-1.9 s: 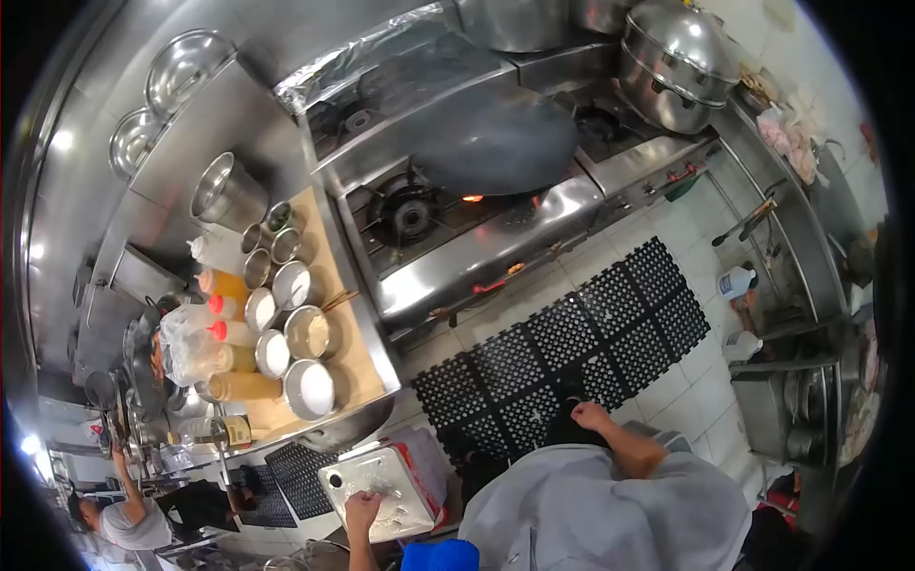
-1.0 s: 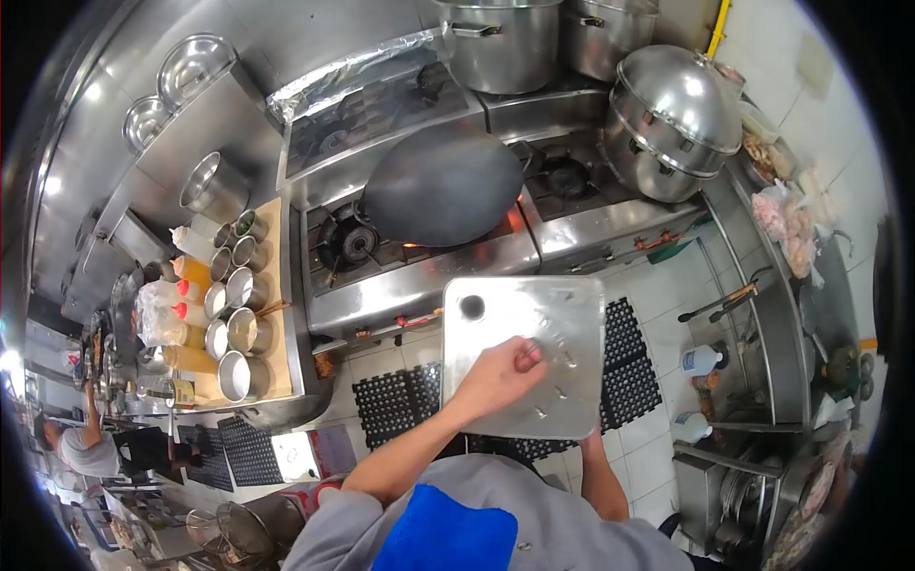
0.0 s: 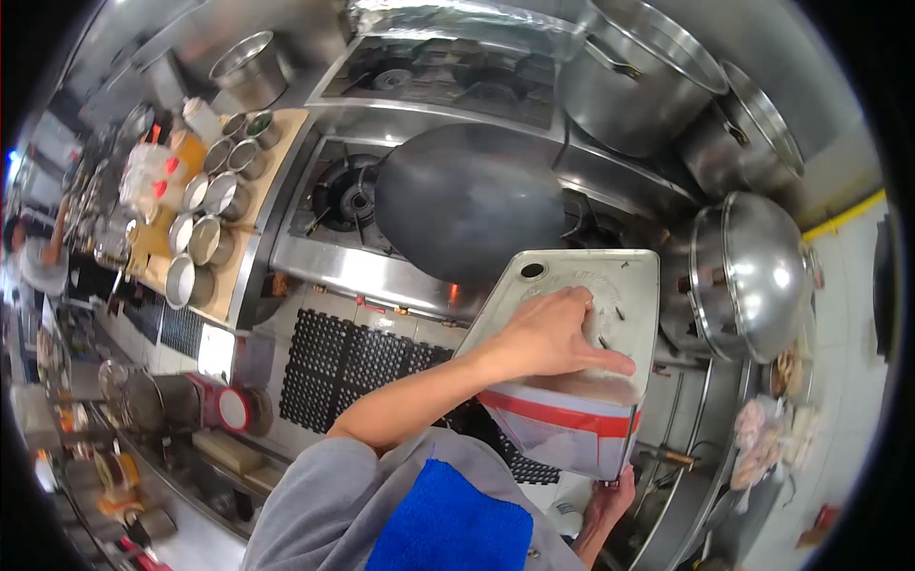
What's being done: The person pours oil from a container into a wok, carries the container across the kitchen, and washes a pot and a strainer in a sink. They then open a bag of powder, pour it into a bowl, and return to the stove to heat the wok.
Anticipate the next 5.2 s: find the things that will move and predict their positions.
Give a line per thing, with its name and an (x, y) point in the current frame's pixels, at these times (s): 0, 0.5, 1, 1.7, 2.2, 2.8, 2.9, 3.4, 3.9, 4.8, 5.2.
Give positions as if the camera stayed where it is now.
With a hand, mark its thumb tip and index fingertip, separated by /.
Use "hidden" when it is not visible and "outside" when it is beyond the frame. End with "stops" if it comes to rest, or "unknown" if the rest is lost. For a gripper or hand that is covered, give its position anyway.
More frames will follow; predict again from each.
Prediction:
large red and white oil tin: (566, 364) (583, 321) (582, 308) (588, 300) (591, 300) (592, 301) (592, 300) (596, 299) (594, 297) (600, 287) (603, 281)
left hand: (623, 370)/(579, 317) (599, 266)/(553, 256) (577, 239)/(541, 243) (569, 228)/(539, 242) (565, 223)/(537, 243) (557, 214)/(536, 239) (556, 212)/(535, 237) (552, 204)/(539, 229) (543, 200)/(534, 226) (540, 194)/(535, 218) (538, 192)/(536, 211)
right hand: (630, 468)/(625, 459) (706, 411)/(700, 401) (725, 389)/(717, 382) (742, 378)/(734, 373) (750, 376)/(743, 371) (757, 382)/(749, 375) (760, 385)/(754, 378) (771, 397)/(763, 392) (777, 394)/(768, 389) (793, 382)/(783, 374) (798, 375)/(788, 368)

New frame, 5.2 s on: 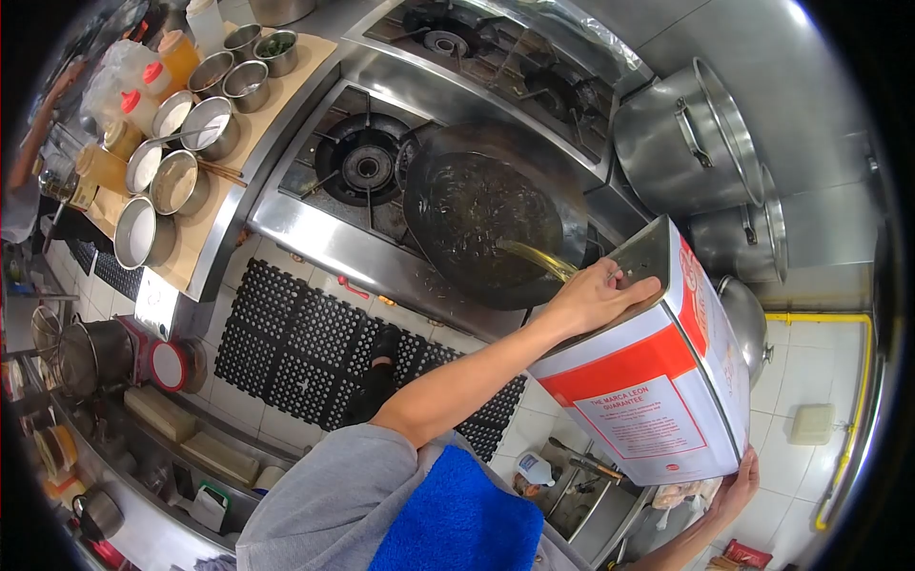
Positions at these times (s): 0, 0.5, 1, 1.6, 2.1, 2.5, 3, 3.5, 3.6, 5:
large red and white oil tin: (645, 355) (646, 351) (651, 345) (654, 344) (661, 341) (666, 335) (666, 325) (667, 319) (656, 313) (598, 432)
left hand: (650, 287)/(614, 280) (650, 281)/(615, 275) (652, 278)/(618, 271) (652, 278)/(619, 269) (653, 285)/(620, 270) (651, 279)/(619, 267) (641, 274)/(612, 261) (639, 269)/(608, 256) (641, 270)/(601, 261) (661, 459)/(642, 420)
right hand: (752, 452)/(745, 444) (759, 448)/(752, 439) (767, 443)/(760, 434) (774, 444)/(766, 433) (775, 449)/(770, 434) (783, 449)/(779, 434) (789, 442)/(785, 426) (790, 439)/(788, 422) unknown

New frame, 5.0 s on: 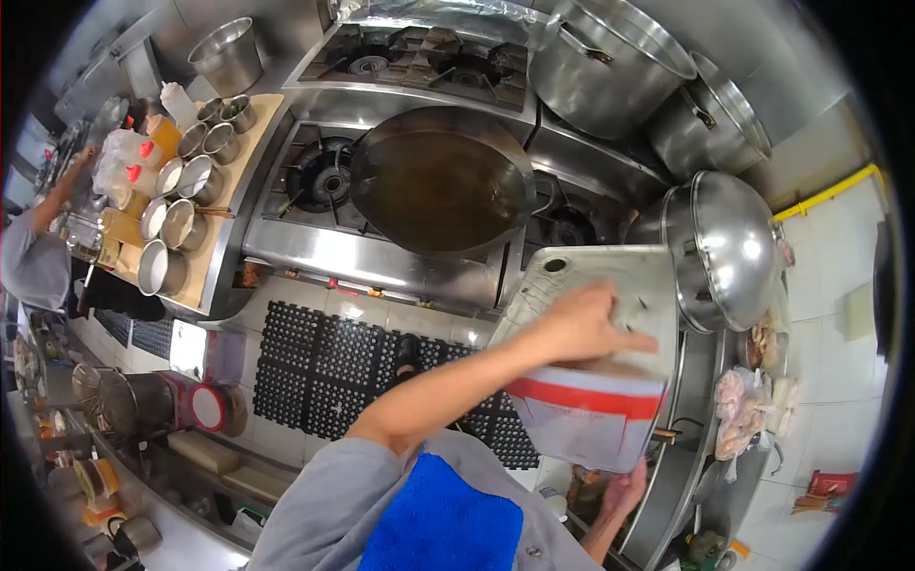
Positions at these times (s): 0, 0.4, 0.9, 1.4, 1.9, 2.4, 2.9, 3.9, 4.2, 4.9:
large red and white oil tin: (586, 357) (632, 295) (583, 165) (550, 119) (544, 99) (465, 51) (447, 44) (573, 263) (555, 325) (260, 447)
left hand: (643, 350)/(605, 311) (572, 172)/(575, 200) (455, 65)/(482, 117) (406, 66)/(440, 110) (409, 79)/(457, 95) (366, 96)/(414, 94) (355, 103)/(398, 98) (669, 225)/(603, 213) (639, 381)/(597, 345) (258, 440)/(257, 428)
right hand: (643, 464)/(639, 451) (776, 368)/(768, 356) (766, 125)/(758, 139) (701, 24)/(706, 41) outside outside outside (585, 396)/(582, 389) (551, 412)/(547, 406) (386, 388)/(383, 378)

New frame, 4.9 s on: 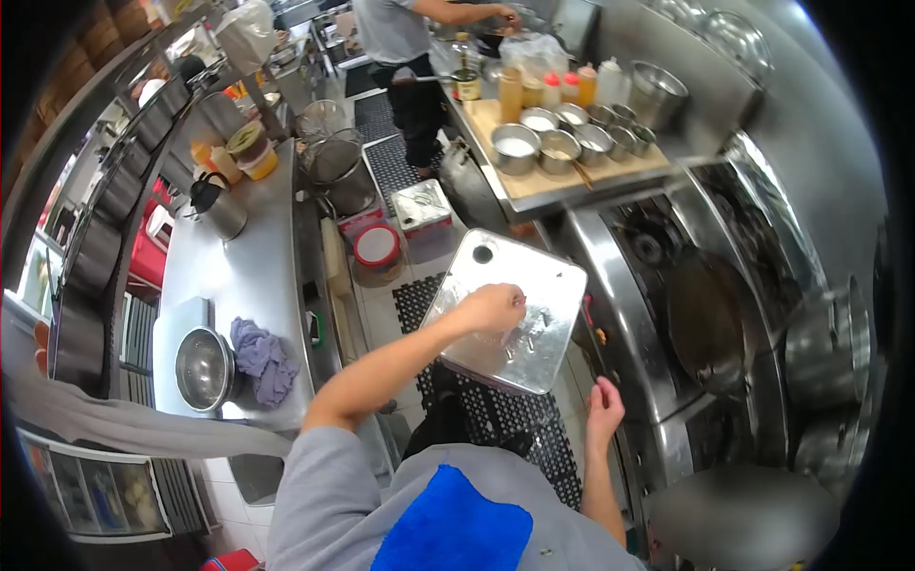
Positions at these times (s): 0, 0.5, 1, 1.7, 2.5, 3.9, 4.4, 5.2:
large red and white oil tin: (508, 314) (391, 260) (424, 336) outside (192, 552) (118, 357) (135, 289) (148, 215)
left hand: (523, 310)/(519, 304) (414, 261)/(398, 238) (380, 434)/(352, 426) outside outside (141, 441)/(144, 445) (121, 373)/(123, 375) (115, 273)/(116, 274)
right hand: (597, 387)/(599, 380) (417, 264)/(393, 225) (419, 341)/(427, 330) (266, 563)/(276, 559) (182, 547)/(188, 549) (117, 350)/(119, 355) (136, 279)/(137, 282) (150, 206)/(150, 209)

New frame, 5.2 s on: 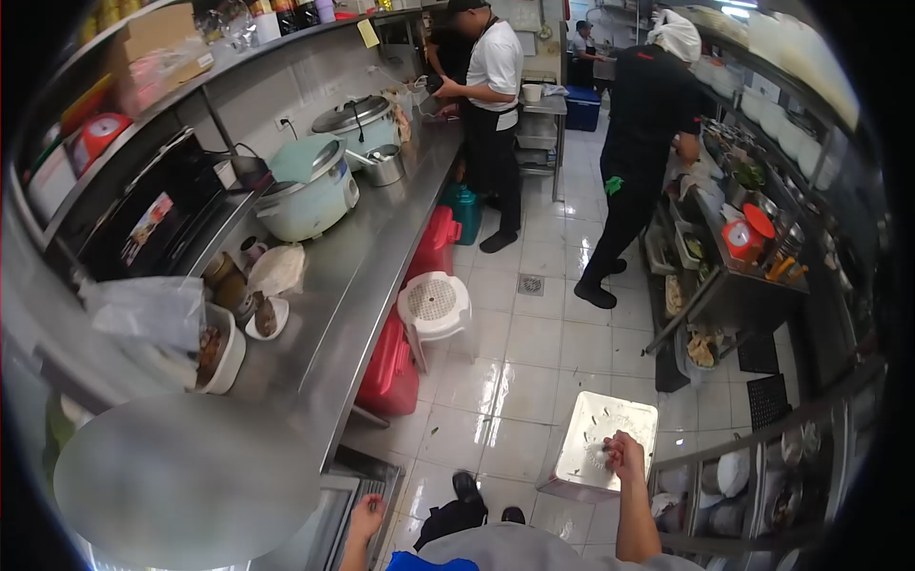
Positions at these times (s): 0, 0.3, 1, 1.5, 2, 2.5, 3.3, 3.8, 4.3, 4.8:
large red and white oil tin: (602, 448) (567, 332) (534, 189) (556, 161) (579, 144) (593, 122) (600, 95) (604, 94) (611, 92) (622, 99)
left hand: (385, 504)/(379, 498) (407, 308)/(401, 300) (427, 230)/(416, 231) (499, 159)/(491, 155) (540, 127)/(537, 124) (563, 97)/(562, 95) (586, 82)/(585, 81) (583, 90)/(581, 90) (575, 97)/(573, 98) (582, 87)/(581, 88)
right hand: (622, 432)/(617, 438) (592, 326)/(588, 331) (543, 182)/(541, 185) (558, 157)/(557, 160) (580, 141)/(580, 144) (592, 117)/(591, 121) (598, 92)/(597, 94) (603, 92)/(602, 94) (611, 90)/(611, 92) (623, 97)/(622, 101)

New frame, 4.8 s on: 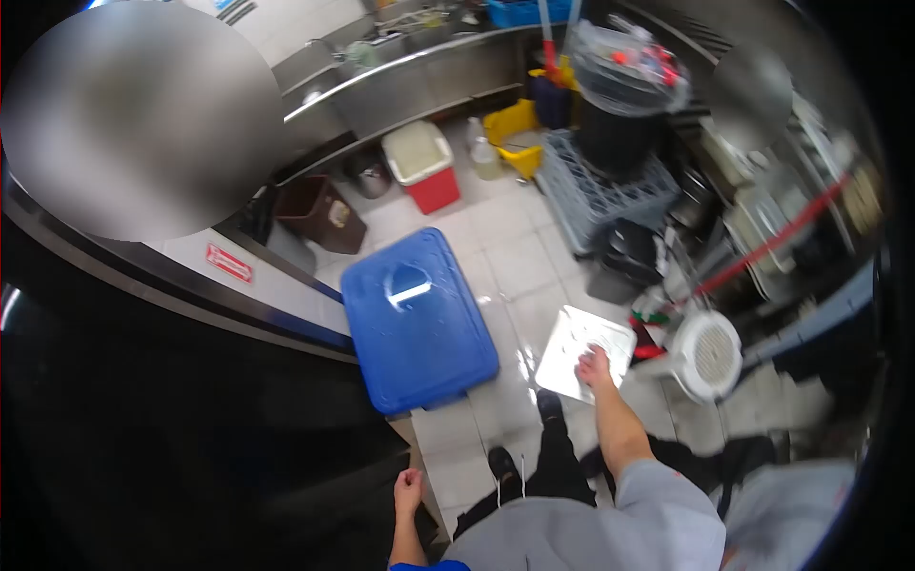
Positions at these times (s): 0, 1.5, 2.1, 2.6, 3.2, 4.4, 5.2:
left hand: (419, 474)/(417, 474) (468, 435)/(461, 439) (470, 515)/(461, 523) outside (587, 528)/(594, 518) outside unknown
right hand: (591, 344)/(586, 351) (491, 388)/(428, 403) (501, 527)/(450, 564) (421, 545)/(403, 551) outside unknown

